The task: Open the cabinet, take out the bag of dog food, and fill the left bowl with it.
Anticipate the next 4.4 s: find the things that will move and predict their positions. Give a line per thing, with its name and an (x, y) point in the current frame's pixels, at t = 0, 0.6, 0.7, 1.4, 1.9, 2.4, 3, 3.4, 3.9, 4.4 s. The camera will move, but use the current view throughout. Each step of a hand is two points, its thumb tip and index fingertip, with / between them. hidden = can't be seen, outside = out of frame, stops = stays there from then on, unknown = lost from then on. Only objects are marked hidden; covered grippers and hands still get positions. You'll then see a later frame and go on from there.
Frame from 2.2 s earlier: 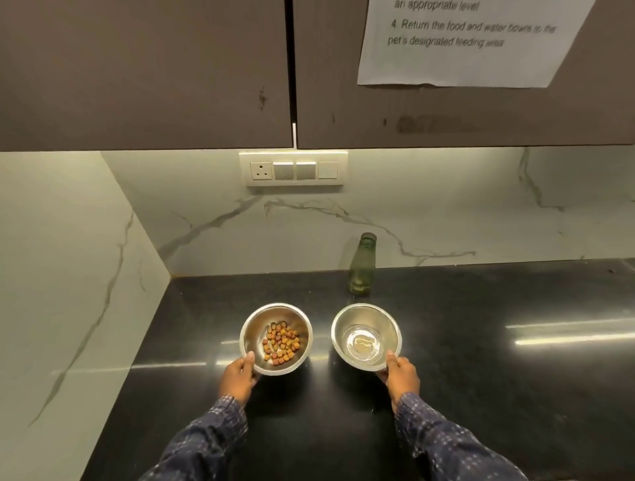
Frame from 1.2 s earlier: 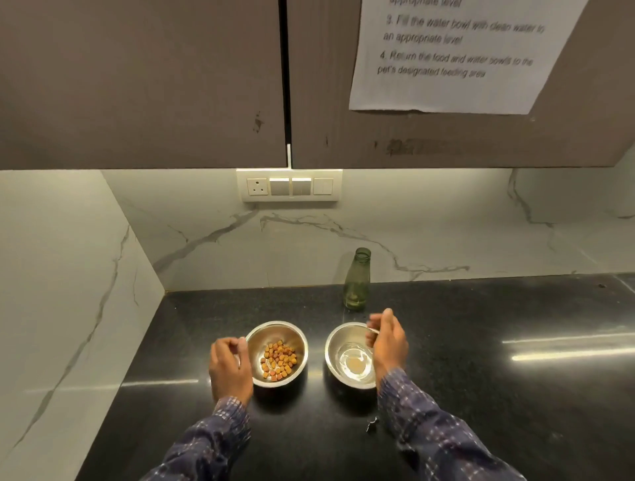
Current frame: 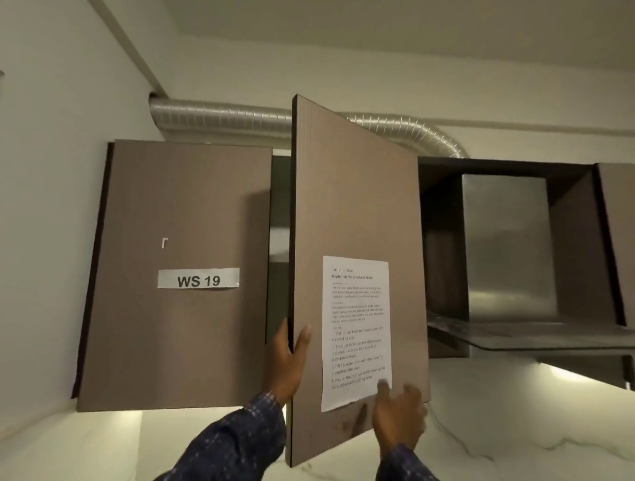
brown cabinet door with instruction sheet: (361, 278) (448, 267) (469, 283) (521, 258) (521, 258) (521, 258) (521, 258) (521, 258) hidden hidden
yellow Pedigree dog food bag: hidden (340, 333) (340, 333) (340, 333) (331, 333) (336, 333) (333, 371) outside outside outside
left hand: (315, 330)/(295, 315) (510, 387)/(463, 309) (517, 374)/(480, 308) (337, 355)/(326, 339) (303, 312)/(302, 324) (309, 314)/(321, 327) (292, 357)/(306, 371) outside outside outside
right hand: (383, 369)/(397, 378) (450, 234)/(448, 177) (488, 231)/(482, 179) (471, 259)/(472, 234) (338, 314)/(356, 323) (355, 320)/(348, 332) (367, 359)/(354, 375) outside outside outside

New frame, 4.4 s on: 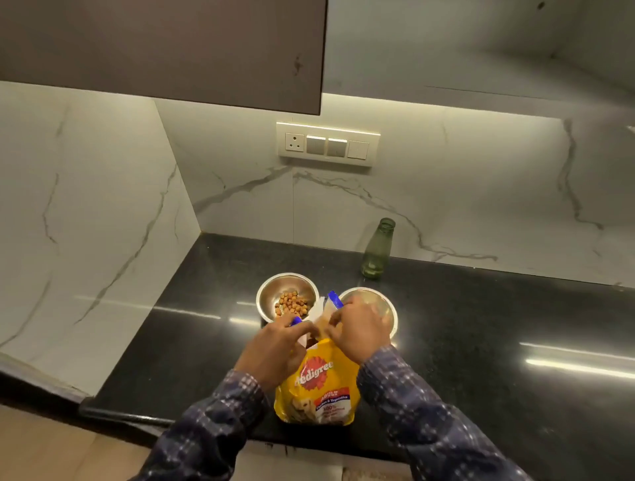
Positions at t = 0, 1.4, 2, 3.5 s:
yellow Pedigree dog food bag: (317, 372) (313, 372) (314, 364) (317, 321)
left hand: (301, 344)/(315, 333) (287, 367)/(282, 358) (279, 345)/(288, 343) unknown
right hand: (332, 329)/(333, 331) (337, 358)/(326, 339) (309, 384)/(331, 335) (296, 283)/(322, 280)

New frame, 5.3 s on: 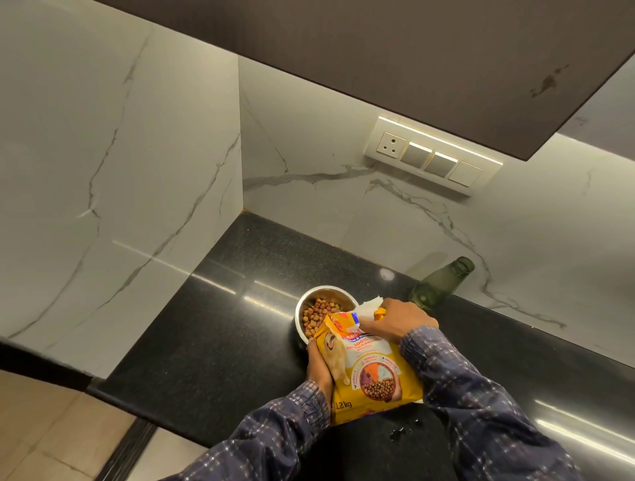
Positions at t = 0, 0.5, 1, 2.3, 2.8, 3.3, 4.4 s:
yellow Pedigree dog food bag: (367, 365) (369, 367) (369, 369) (370, 361) (369, 359) (372, 366) (368, 427)
right hand: (352, 322)/(381, 308) (363, 324)/(386, 310) (367, 326)/(388, 315) (363, 307)/(387, 306) (363, 308)/(388, 305) (364, 313)/(387, 311) (393, 458)/(410, 421)

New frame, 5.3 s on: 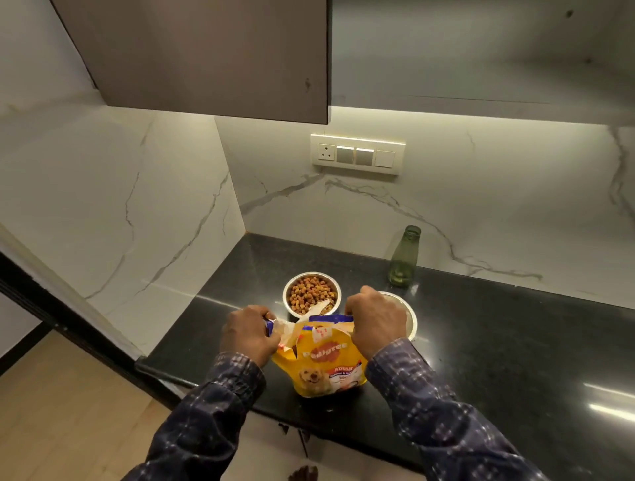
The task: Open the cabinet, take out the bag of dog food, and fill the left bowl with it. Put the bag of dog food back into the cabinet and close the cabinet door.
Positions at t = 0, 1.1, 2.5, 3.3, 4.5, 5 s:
yellow Pedigree dog food bag: (319, 355) (350, 238) stops
left hand: (283, 329)/(275, 320) (317, 198)/(307, 221) (373, 249)/(374, 249) unknown
right hand: (355, 321)/(349, 312) (366, 223)/(372, 222) (491, 299)/(491, 297) unknown

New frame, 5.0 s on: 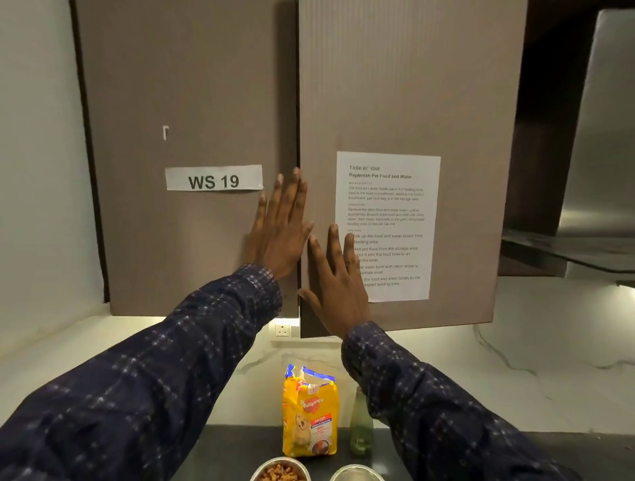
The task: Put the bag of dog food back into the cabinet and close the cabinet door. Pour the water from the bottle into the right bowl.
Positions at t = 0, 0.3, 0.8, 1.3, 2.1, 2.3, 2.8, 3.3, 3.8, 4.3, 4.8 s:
brown cabinet door with instruction sheet: (405, 159) (397, 203) (368, 302) stops
green bottle: (361, 424) (361, 424) (361, 424) (361, 424) (362, 423) (373, 434) (386, 440) (385, 437) (385, 428) (378, 421) (383, 426)
left hand: (310, 224)/(297, 182) (300, 246)/(292, 206) (302, 275)/(274, 241) (311, 474)/(312, 473) outside outside stops
right hand: (299, 288)/(318, 238) (318, 307)/(324, 262) (322, 331)/(328, 299) (362, 409)/(378, 396) (363, 438)/(356, 411) (376, 452)/(359, 426) (383, 467)/(361, 440) (386, 468)/(360, 441) (388, 461)/(360, 438) (385, 461)/(359, 444) (378, 450)/(363, 419)

